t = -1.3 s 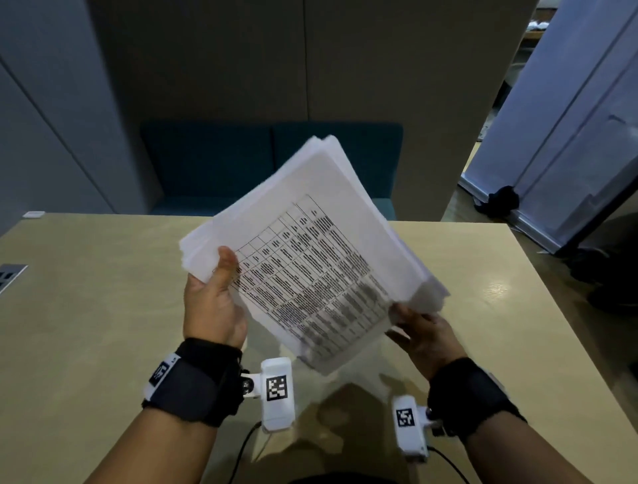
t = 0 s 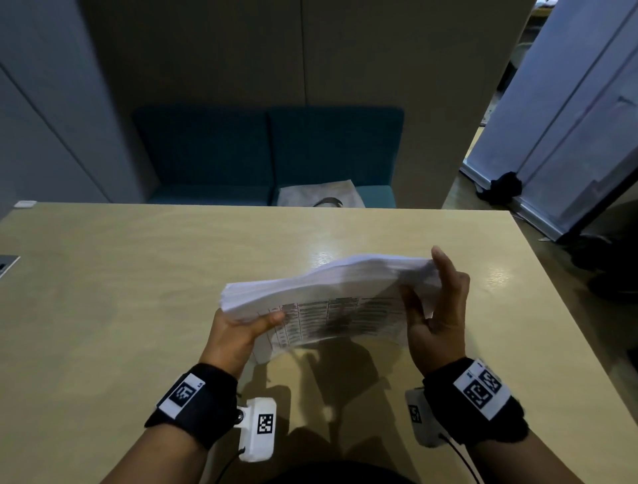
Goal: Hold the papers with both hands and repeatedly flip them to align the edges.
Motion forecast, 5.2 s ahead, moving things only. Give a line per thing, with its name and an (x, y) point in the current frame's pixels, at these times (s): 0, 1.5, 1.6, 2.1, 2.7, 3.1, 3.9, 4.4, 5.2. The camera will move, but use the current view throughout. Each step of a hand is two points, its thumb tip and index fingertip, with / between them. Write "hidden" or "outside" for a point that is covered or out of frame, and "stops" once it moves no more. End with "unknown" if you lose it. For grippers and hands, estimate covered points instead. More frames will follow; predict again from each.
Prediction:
left hand: (284, 322)/(271, 289) (282, 306)/(269, 286) (276, 297)/(266, 280) (271, 299)/(258, 275) (273, 300)/(260, 273) (239, 277)/(250, 277) (241, 269)/(246, 292) (244, 265)/(245, 284) (282, 326)/(274, 289)
right hand: (408, 290)/(430, 255) (396, 303)/(429, 259) (392, 300)/(413, 266) (384, 307)/(394, 297) (391, 289)/(398, 256) (412, 281)/(407, 261) (418, 268)/(421, 266) (411, 261)/(411, 269) (419, 254)/(418, 270)

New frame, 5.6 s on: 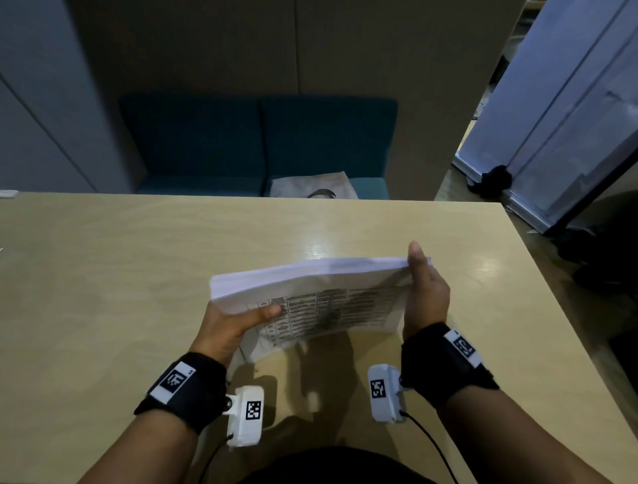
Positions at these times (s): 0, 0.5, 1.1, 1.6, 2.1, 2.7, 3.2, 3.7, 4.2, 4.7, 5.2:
stack of printed white papers: (321, 300) (322, 296) (320, 293) (321, 292) (329, 300) (329, 301) (329, 295) (329, 289) (326, 297) (324, 291) (317, 293)
left hand: (279, 317)/(267, 280) (274, 310)/(265, 284) (270, 293)/(259, 269) (271, 290)/(261, 270) (238, 250)/(244, 259) (232, 254)/(241, 259) (279, 290)/(264, 271) (285, 296)/(275, 272) (274, 305)/(274, 281) (273, 296)/(268, 271) (282, 307)/(271, 284)
right hand: (415, 245)/(406, 279) (372, 307)/(379, 289) (379, 292)/(386, 277) (378, 295)/(385, 276) (373, 307)/(382, 286) (373, 313)/(377, 294) (395, 303)/(388, 286) (382, 295)/(392, 274) (375, 304)/(382, 282) (374, 288)/(385, 273) (380, 282)/(377, 270)

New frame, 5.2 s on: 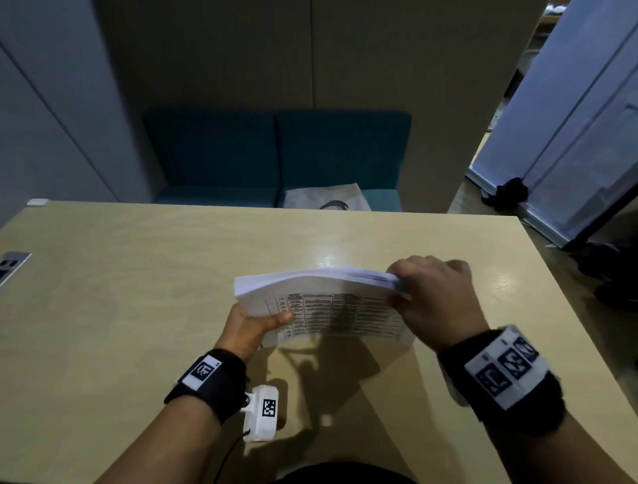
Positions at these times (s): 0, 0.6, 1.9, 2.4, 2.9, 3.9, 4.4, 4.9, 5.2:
stack of printed white papers: (331, 304) (330, 259) (338, 290) (335, 283) (342, 281) (334, 268) (341, 283) (336, 276) (341, 279)
left hand: (296, 317)/(285, 294) (297, 269)/(289, 241) (274, 232)/(287, 256) (279, 228)/(283, 249) (316, 256)/(296, 241) (307, 255)/(306, 244) (315, 275)/(303, 255) (307, 267)/(300, 249) (312, 263)/(305, 247)
right hand: (394, 295)/(392, 283) (373, 278)/(375, 264) (377, 265)/(397, 229) (370, 266)/(392, 234) (385, 249)/(415, 221) (359, 243)/(388, 204) (381, 260)/(388, 247) (368, 274)/(376, 254) (374, 264)/(383, 249)

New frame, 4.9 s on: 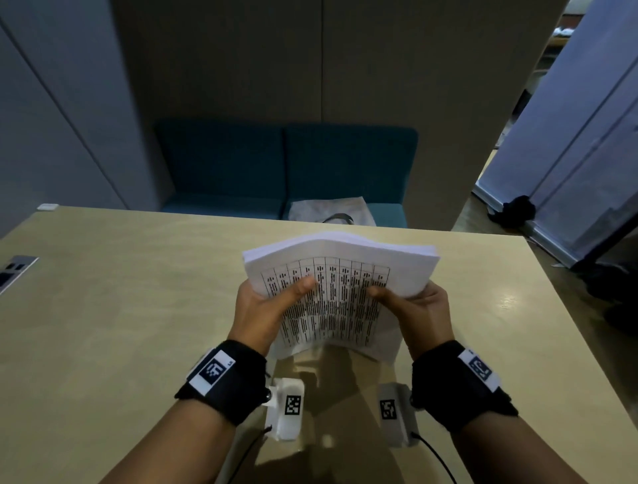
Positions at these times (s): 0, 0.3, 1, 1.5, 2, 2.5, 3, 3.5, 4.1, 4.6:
stack of printed white papers: (338, 294) (342, 298) (342, 311) (338, 307) (339, 307) (346, 309) (345, 311) (347, 290) (340, 305) (318, 289)
left hand: (309, 284)/(303, 265) (314, 281)/(307, 264) (316, 292)/(304, 271) (280, 244)/(283, 266) (291, 243)/(281, 246) (301, 234)/(291, 243) (278, 214)/(294, 218) (308, 280)/(296, 256) (310, 320)/(297, 293) (274, 317)/(270, 295)
right hand: (371, 294)/(379, 274) (377, 285)/(386, 269) (377, 289)/(390, 270) (393, 282)/(399, 257) (401, 280)/(414, 254) (363, 314)/(376, 303) (363, 313)/(371, 306) (373, 299)/(388, 289) (358, 327)/(373, 310) (339, 308)/(347, 296)

